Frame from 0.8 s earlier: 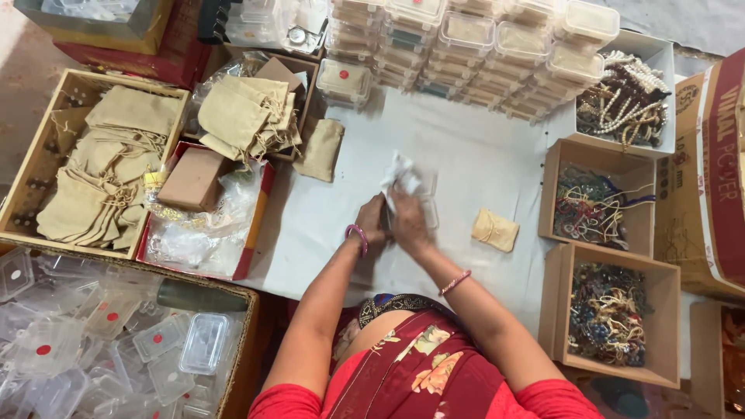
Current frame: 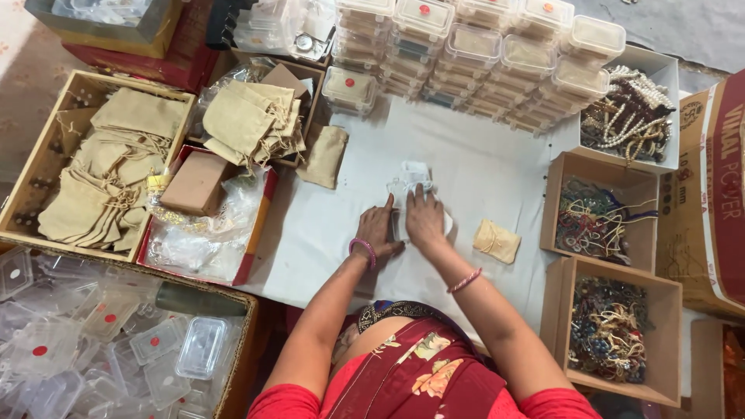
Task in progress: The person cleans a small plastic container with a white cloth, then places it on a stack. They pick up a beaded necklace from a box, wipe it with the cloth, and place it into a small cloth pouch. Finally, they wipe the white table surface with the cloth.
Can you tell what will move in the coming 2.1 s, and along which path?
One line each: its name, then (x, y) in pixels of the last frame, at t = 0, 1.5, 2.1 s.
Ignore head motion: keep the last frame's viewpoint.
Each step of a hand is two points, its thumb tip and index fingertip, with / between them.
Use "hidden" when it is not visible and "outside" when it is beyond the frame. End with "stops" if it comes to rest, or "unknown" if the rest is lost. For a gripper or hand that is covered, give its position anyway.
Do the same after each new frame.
white cloth: (411, 184) (409, 240) (414, 206)
right hand: (414, 210)/(413, 190) (406, 224)/(400, 221) (423, 199)/(423, 185)

